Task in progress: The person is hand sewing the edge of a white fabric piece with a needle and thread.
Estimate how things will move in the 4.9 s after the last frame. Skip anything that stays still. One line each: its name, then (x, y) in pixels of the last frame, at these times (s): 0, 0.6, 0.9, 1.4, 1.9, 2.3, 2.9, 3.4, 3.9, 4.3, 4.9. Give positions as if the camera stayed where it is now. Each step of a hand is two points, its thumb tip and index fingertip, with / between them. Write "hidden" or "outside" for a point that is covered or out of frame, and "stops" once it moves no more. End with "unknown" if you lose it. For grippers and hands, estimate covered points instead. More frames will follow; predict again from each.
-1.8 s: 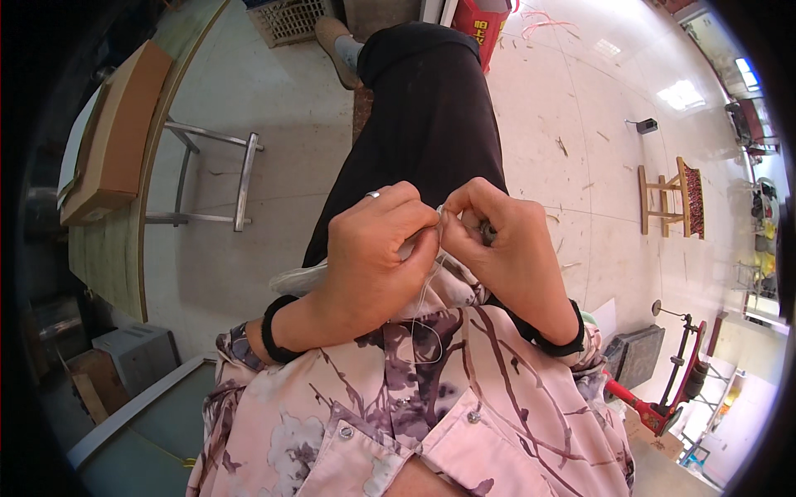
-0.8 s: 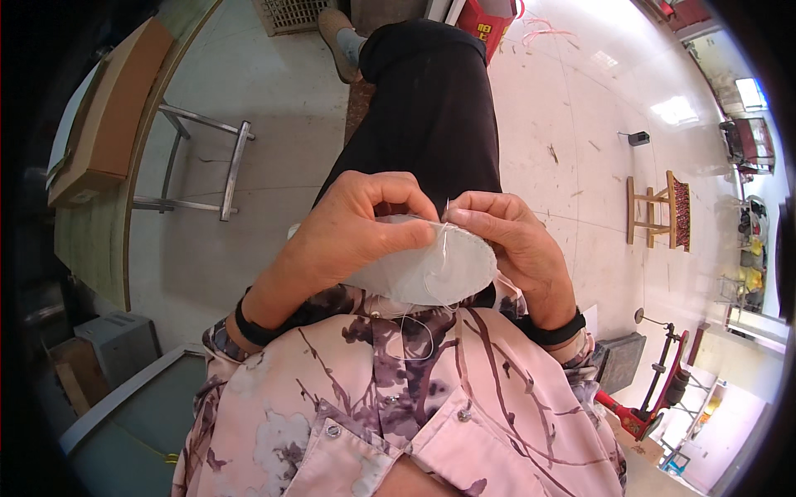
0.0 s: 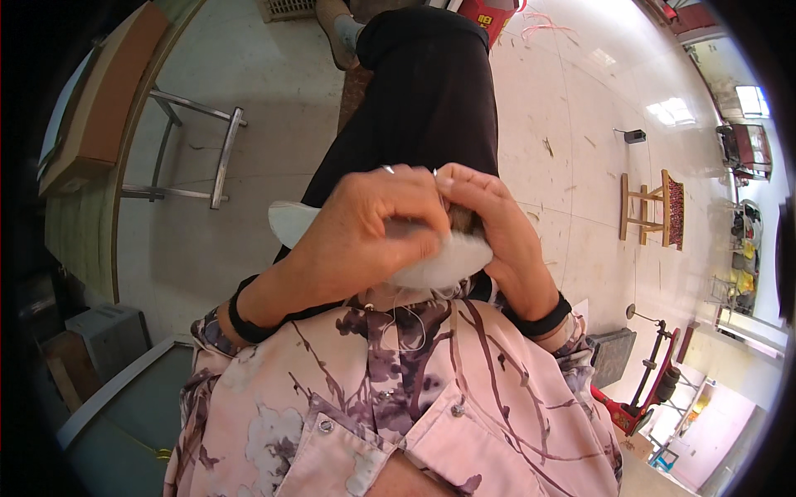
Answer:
white fabric insole: (417, 263) (395, 267) (401, 270) (397, 273) (400, 247) (392, 232) (389, 229) (328, 177) (314, 177) (369, 199) (369, 205)
needle with white thread: (437, 175) (597, 175) (484, 203) (462, 217) (433, 159) (415, 243) (412, 279) (535, 215) (557, 215) (423, 184) (405, 154)
wooden-handled awl: (461, 220) (606, 192) (512, 229) (506, 258) (519, 230) (459, 270) (514, 266) (545, 264) (562, 239) (478, 228) (463, 191)
left hand: (428, 245)/(434, 237) (421, 236)/(427, 233) (426, 242)/(430, 239) (420, 245)/(422, 242) (416, 209)/(411, 202) (402, 183)/(401, 182) (399, 174)/(400, 177) (318, 118)/(322, 119) (300, 118)/(306, 123) (370, 151)/(367, 158) (381, 151)/(381, 157)
right hand: (442, 182)/(440, 202) (619, 166)/(620, 177) (503, 168)/(483, 176) (469, 223)/(474, 240) (445, 169)/(447, 193) (425, 267)/(424, 251) (432, 302)/(439, 288) (572, 204)/(560, 206) (582, 213)/(578, 201) (441, 201)/(440, 181) (425, 169)/(421, 155)

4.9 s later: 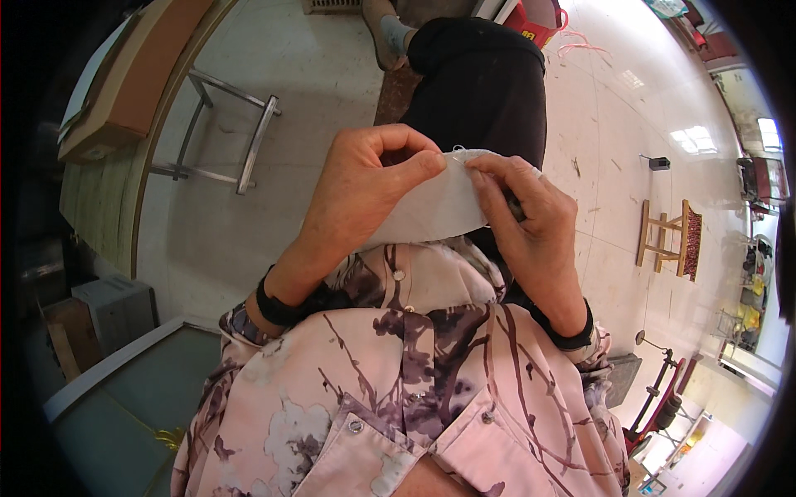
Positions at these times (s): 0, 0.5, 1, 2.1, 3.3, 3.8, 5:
white fabric insole: (423, 211) (424, 212) (448, 201) (441, 214) (462, 221) (455, 241) (459, 258)
needle with white thread: (464, 165) (460, 166) (459, 186) (476, 195) (480, 204) (490, 198) (542, 204)
wooden-handled awl: (516, 209) (512, 210) (507, 223) (535, 229) (567, 209) hidden (575, 215)
left hand: (441, 159)/(438, 165) (440, 166)/(434, 169) (440, 189)/(439, 187) (457, 199)/(461, 193) (456, 199)/(452, 195) (470, 214)/(470, 212) (483, 230)/(480, 227)
right hand: (483, 183)/(479, 169) (479, 185)/(472, 167) (477, 201)/(478, 191) (500, 211)/(491, 203) (540, 177)/(537, 148) (504, 195)/(486, 197) (581, 150)/(566, 161)

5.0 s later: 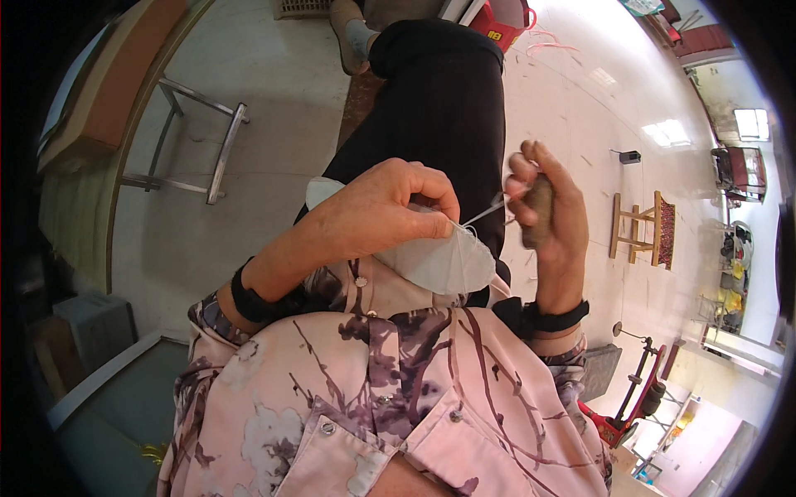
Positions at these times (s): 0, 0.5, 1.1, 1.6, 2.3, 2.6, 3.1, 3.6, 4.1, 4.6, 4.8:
white fabric insole: (420, 258) (423, 262) (428, 282) (422, 265) (423, 262) (423, 264) (425, 262) (424, 267) (420, 272) (424, 261) (420, 264)
needle with white thread: (504, 201) (511, 206) (587, 168) (509, 217) (476, 228) (485, 256) (510, 204) (509, 206) (535, 195) (556, 213) (522, 200)
wooden-handled awl: (537, 211) (535, 226) (578, 206) (569, 216) (543, 243) (526, 259) (551, 218) (542, 261) (556, 256) (560, 231) (562, 221)
left hand: (443, 230)/(441, 227) (441, 236)/(438, 233) (448, 265)/(448, 262) (452, 226)/(446, 226) (451, 225)/(444, 224) (450, 230)/(445, 226) (446, 234)/(474, 225) (443, 243)/(469, 249) (442, 250)/(492, 220) (442, 238)/(492, 177) (439, 244)/(488, 183)
right hand: (542, 146)/(527, 157) (540, 167)/(536, 185) (590, 169)/(587, 172) (465, 275)/(486, 246) (480, 245)/(485, 237) (490, 258)/(489, 260) (522, 194)/(514, 205) (522, 185)/(518, 211) (542, 197)/(533, 205) (550, 209)/(556, 210) (526, 198)/(522, 200)

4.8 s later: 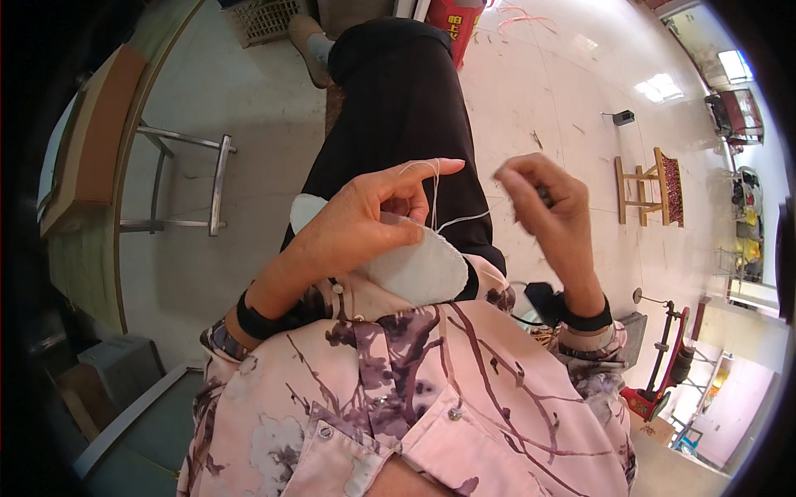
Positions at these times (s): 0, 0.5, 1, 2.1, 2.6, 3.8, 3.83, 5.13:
white fabric insole: (398, 265) (401, 262) (398, 263) (399, 276) (400, 272) (357, 269) (354, 270) (312, 224)
needle with white thread: (495, 181) (455, 198) (438, 178) (553, 150) (598, 162) (421, 219) (423, 206) (324, 173)
wooden-handled awl: (544, 196) (497, 207) (489, 203) hidden (609, 171) (466, 249) (465, 246) (385, 199)
left hand: (414, 242)/(456, 171) (412, 237)/(449, 161) (410, 235)/(445, 160) (423, 250)/(438, 212) (410, 241)/(413, 235) (377, 232)/(378, 230) (376, 237)/(376, 235) (301, 180)/(304, 170)
right hand: (500, 179)/(498, 181) (457, 194)/(451, 204) (447, 188)/(443, 196) (555, 137)/(560, 137) (610, 139)/(602, 135) (423, 218)/(424, 236) (419, 220)/(425, 237) (352, 177)/(340, 169)

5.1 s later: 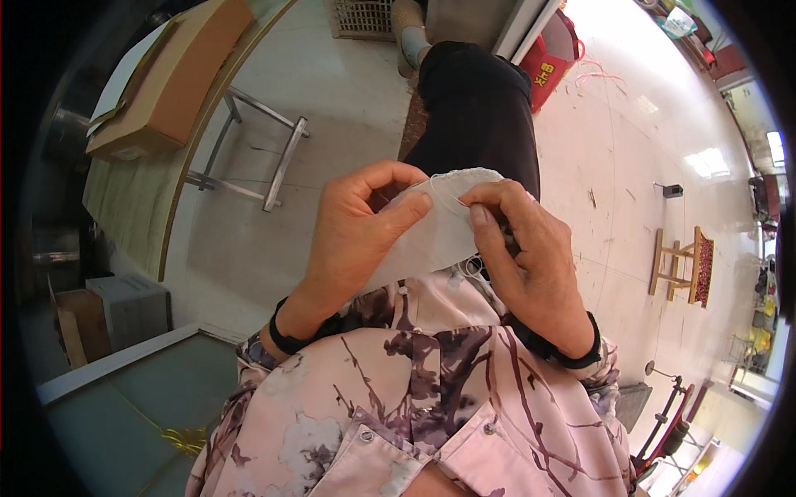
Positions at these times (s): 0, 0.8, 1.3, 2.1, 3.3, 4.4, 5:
white fabric insole: (423, 242) (483, 265) (491, 245) (484, 242) (487, 279) (486, 292) (500, 307)
needle with white thread: (458, 200) (511, 225) (499, 223) (489, 236) (501, 238) (573, 241) (572, 248)
wooden-handled awl: (510, 242) (545, 274) (540, 272) (527, 250) hidden (597, 261) (590, 288)
left hand: (424, 198)/(426, 187) (488, 232)/(488, 223) (479, 234)/(489, 221) (475, 239)/(478, 238) (491, 247)/(490, 247) (507, 262)/(503, 263) (511, 281)/(513, 277)
right hand: (484, 213)/(474, 202) (522, 250)/(525, 233) (520, 246)/(517, 231) (501, 239)/(503, 236) (514, 232)/(502, 243) (610, 197)/(601, 202) (588, 233)/(575, 237)

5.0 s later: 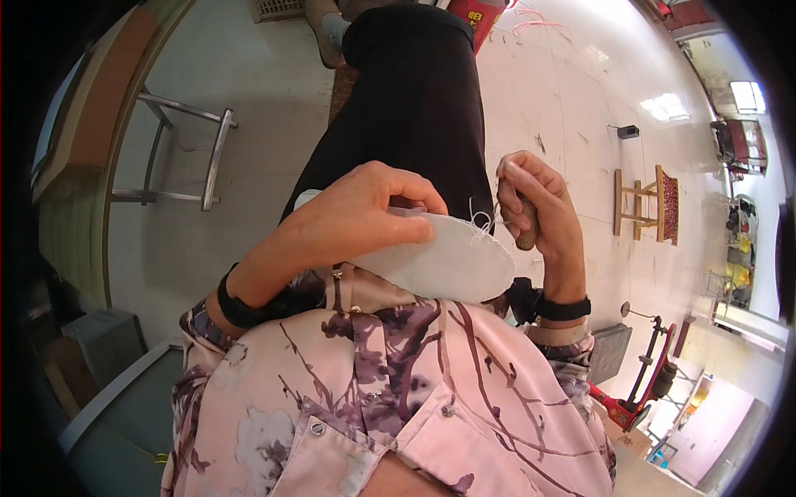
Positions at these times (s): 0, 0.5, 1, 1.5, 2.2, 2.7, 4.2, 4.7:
white fabric insole: (417, 261) (399, 251) (402, 256) (404, 265) (399, 268) (401, 263) (400, 267) (396, 256)
needle with white thread: (498, 186) (466, 193) (478, 184) (514, 196) (452, 232) (474, 205) (483, 184) (530, 202)
wooden-handled awl: (526, 227) (515, 201) (499, 239) (534, 222) (520, 223) (512, 224) (512, 195) hidden
left hand: (422, 231)/(428, 226) (408, 215)/(411, 216) (429, 214)/(432, 215) (438, 232)/(434, 234) (438, 233)/(431, 236) (437, 230)/(445, 230) (430, 248)/(479, 196) (416, 225)/(455, 152)
right hand: (514, 167)/(499, 174) (472, 188)/(470, 188) (487, 165)/(475, 181) (552, 149)/(538, 162) (471, 240)/(466, 231) (483, 210)/(487, 200) (489, 178)/(488, 171) (534, 184)/(538, 179)

